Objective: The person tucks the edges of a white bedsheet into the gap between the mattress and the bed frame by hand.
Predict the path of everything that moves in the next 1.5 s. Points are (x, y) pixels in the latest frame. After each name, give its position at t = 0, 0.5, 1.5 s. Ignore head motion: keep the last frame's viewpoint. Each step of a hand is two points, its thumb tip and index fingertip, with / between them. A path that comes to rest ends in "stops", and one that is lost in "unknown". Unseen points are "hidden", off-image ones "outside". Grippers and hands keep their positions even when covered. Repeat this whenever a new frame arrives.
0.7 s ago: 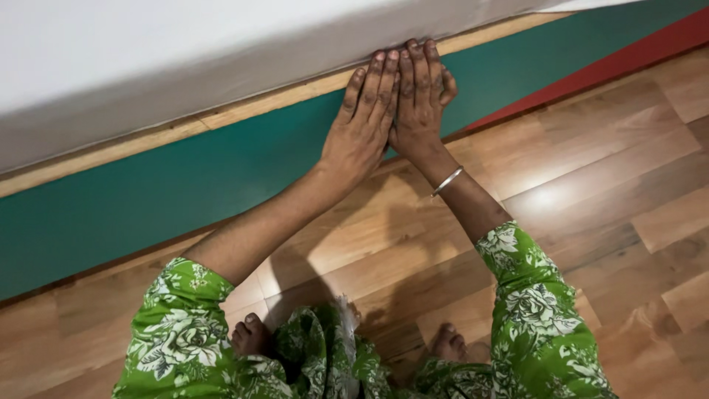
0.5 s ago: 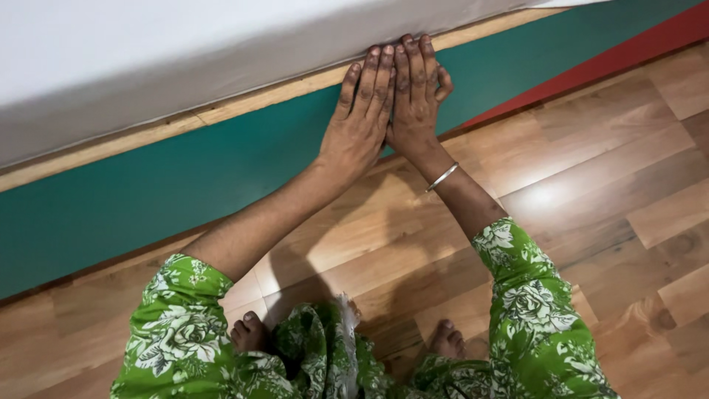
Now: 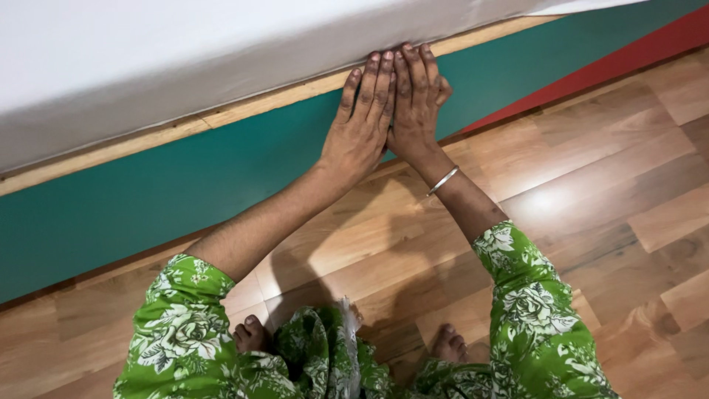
white bedsheet: (222, 58) (218, 66) (208, 95)
left hand: (380, 120)/(387, 71) (380, 122)/(381, 74) (411, 105)/(405, 60)
right hand: (381, 91)/(401, 55) (377, 92)/(394, 58) (449, 63)/(447, 25)

